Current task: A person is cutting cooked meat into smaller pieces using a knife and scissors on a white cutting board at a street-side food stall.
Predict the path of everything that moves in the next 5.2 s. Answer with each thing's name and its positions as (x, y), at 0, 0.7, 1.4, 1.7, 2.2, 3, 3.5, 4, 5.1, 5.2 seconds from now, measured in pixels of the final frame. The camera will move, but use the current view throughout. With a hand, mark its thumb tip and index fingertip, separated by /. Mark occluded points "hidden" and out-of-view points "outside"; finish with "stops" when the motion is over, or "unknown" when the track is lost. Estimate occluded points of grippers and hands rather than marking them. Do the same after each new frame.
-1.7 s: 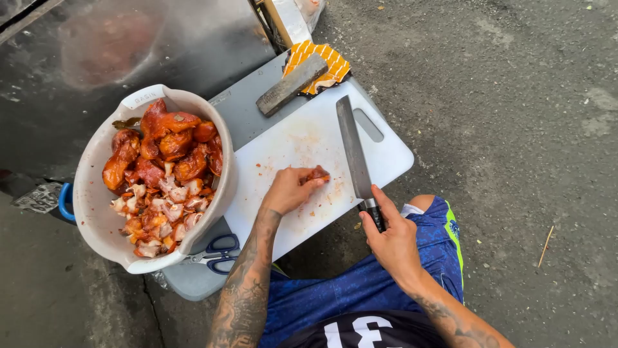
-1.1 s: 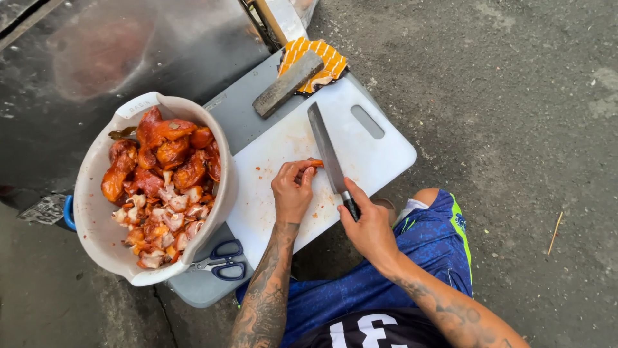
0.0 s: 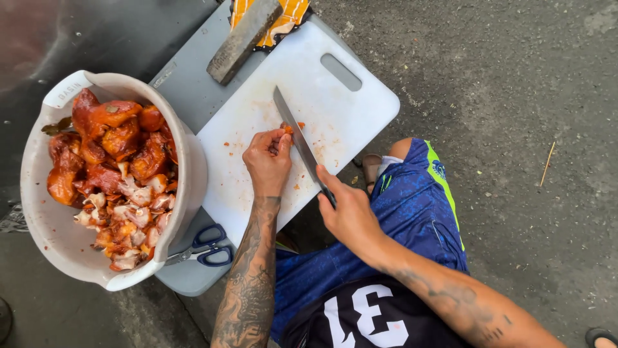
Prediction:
large black-handled knife: (304, 148) (306, 151) (320, 185) (324, 189) (350, 166) (354, 171) (315, 190) (316, 187) (336, 180) (340, 177)
small piece of cooked meat: (286, 131) (285, 131) (277, 130) (263, 142) (270, 159) (284, 140) (271, 176) (282, 172) hidden hidden
left hand: (286, 136)/(284, 134) (288, 137)/(284, 133) (275, 130)/(272, 124) (265, 140)/(264, 133) (260, 161)/(275, 149) (270, 138)/(274, 123) (269, 173)/(256, 175) (291, 176)/(280, 172) (111, 224)/(120, 221) (139, 230)/(131, 226)
right hand: (320, 195)/(315, 164) (323, 200)/(320, 170) (343, 231)/(338, 198) (355, 239)/(344, 209) (369, 220)/(372, 185) (373, 227)/(377, 195) (341, 239)/(338, 206) (339, 235)/(338, 203) (352, 226)/(355, 190) (356, 224)/(359, 187)

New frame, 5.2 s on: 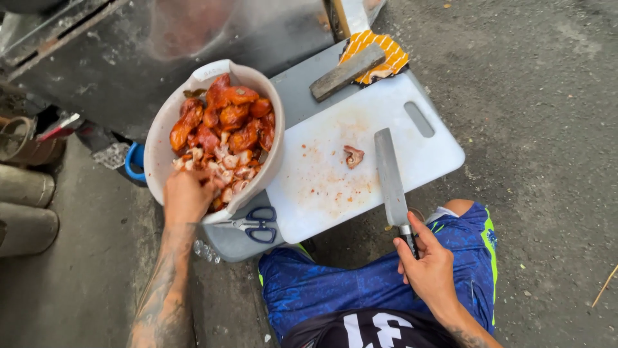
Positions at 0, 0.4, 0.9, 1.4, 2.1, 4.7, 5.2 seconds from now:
large black-handled knife: (395, 196) (411, 194) (381, 197) (364, 184) (364, 191) hidden hidden
small cut piece of pale meat with red skin: (353, 156) (353, 156) (363, 169) (354, 172) (352, 170) hidden hidden
large red-glazed piece of meat: (185, 125) (185, 125) (185, 125) (185, 125) (185, 125) (185, 125) (191, 110)
left hand: (223, 182)/(217, 177) (321, 162)/(343, 146) (351, 178)/(349, 169) (351, 177)/(348, 169) (348, 174)/(345, 166) (208, 194)/(216, 195) (192, 128)/(186, 106)
right hand: (397, 241)/(409, 211) (411, 238)/(427, 210) (391, 244)/(399, 215) (375, 229)/(377, 202) (375, 235)/(374, 209) unknown

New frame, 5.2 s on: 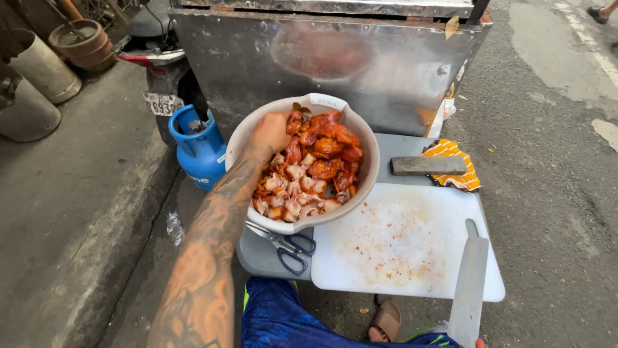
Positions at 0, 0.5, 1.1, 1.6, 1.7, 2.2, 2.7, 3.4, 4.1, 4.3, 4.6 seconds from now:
large black-handled knife: hidden (449, 292) (425, 261) stops
blue-handled scissors: (281, 243) (281, 243) (281, 243) (292, 261) (318, 284) outside (402, 310) (428, 324) (430, 332) (421, 327) (441, 316)
large red-glazed piece of meat: (293, 122) (284, 139) (269, 135) (260, 135) (277, 135) (391, 261) (369, 262) (376, 272) (363, 282) (363, 289) (367, 288)
left hand: (287, 137)/(291, 117) (300, 130)/(304, 123) (276, 139)/(255, 127) (249, 122)/(244, 121) (265, 128)/(261, 123) (390, 259)/(383, 247) (362, 256)/(362, 251) (365, 261)/(367, 263) (355, 276)/(372, 259) (357, 282)/(377, 267) (358, 283)/(380, 268)

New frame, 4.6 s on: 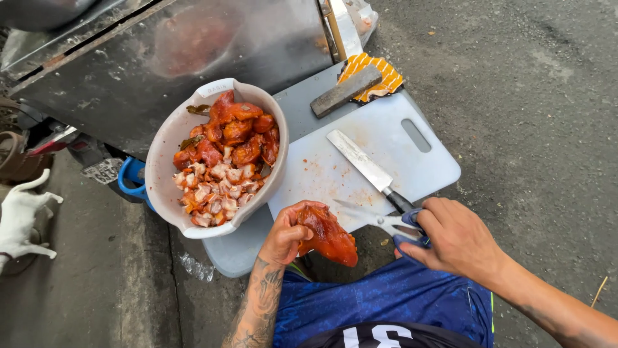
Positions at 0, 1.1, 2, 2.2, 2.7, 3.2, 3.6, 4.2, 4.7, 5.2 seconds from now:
blue-handled scissors: (388, 223) (387, 240) (379, 241) (373, 228) (377, 235) (379, 219) (385, 250) (386, 244) (383, 244) (385, 240)
large red-glazed piece of meat: (325, 234) (319, 236) (317, 235) (317, 234) (317, 235) (314, 233) (313, 232) (313, 237) stops
left hand: (310, 235)/(326, 211) (306, 236)/(329, 209) (305, 232)/(326, 213) (305, 230)/(326, 211) (304, 231)/(326, 213) (303, 227)/(323, 209) (301, 226)/(322, 208) (301, 228)/(324, 210) (308, 228)/(331, 212) (306, 226)/(329, 212)
right hand: (399, 247)/(427, 230) (402, 256)/(425, 232) (397, 260)/(420, 234) (391, 244)/(418, 231) (393, 251)/(418, 233) (392, 240)/(420, 225) (404, 267)/(426, 239) (401, 263)/(429, 240) (397, 254)/(423, 239) (398, 253)/(426, 238)

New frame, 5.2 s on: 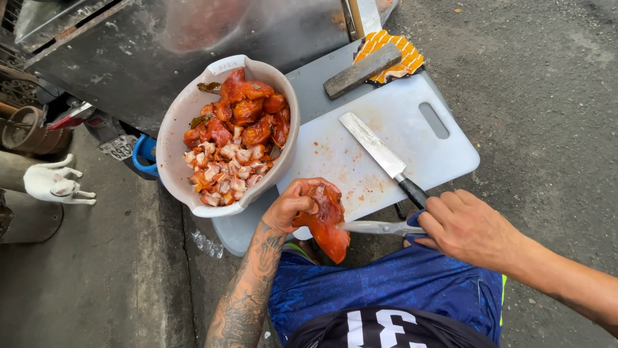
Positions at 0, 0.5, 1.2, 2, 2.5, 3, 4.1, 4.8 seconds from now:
blue-handled scissors: (395, 228) (389, 215) (375, 216) (376, 213) (374, 214) (393, 186) (374, 207) (365, 213)
large red-glazed piece of meat: (325, 221) (321, 217) (322, 216) (324, 211) (324, 212) (314, 213) stops
left hand: (314, 211)/(338, 197) (307, 209)/(331, 192) (309, 209)/(329, 192) (308, 199)/(327, 181) (306, 204)/(325, 183) (298, 195)/(322, 182) stops
right hand: (408, 242)/(439, 229) (405, 234)/(436, 222) (391, 232)/(417, 212) (391, 230)/(420, 212) (390, 229)/(415, 213) (403, 212)/(431, 201) (395, 238)/(415, 207) (386, 228)/(402, 204)

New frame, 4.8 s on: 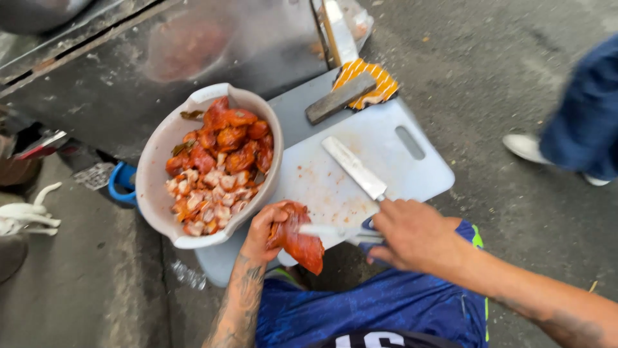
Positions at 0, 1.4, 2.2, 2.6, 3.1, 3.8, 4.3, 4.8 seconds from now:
large black-handled knife: (370, 183) (376, 190) (380, 208) (386, 217) (389, 217) (407, 214) (401, 216) (374, 231)
blue-handled scissors: (350, 234) (402, 159) stops
large red-glazed piece of meat: (298, 236) (332, 184) (340, 177) (340, 177) (341, 176) (355, 186) (351, 192) (347, 199)
left hand: (286, 215)/(304, 204) (313, 193)/(318, 196) (337, 196)/(326, 183) (336, 202)/(331, 184) (330, 199)/(340, 177) (361, 170)/(342, 165) (335, 186)/(354, 172) (327, 193)/(338, 180)
right hand: (370, 248)/(385, 223) (398, 237)/(398, 224) (393, 255)/(397, 255) (407, 266)/(412, 254) (408, 266)/(412, 246) (410, 264)/(417, 242) (408, 267)/(408, 232) (390, 291)/(388, 252)

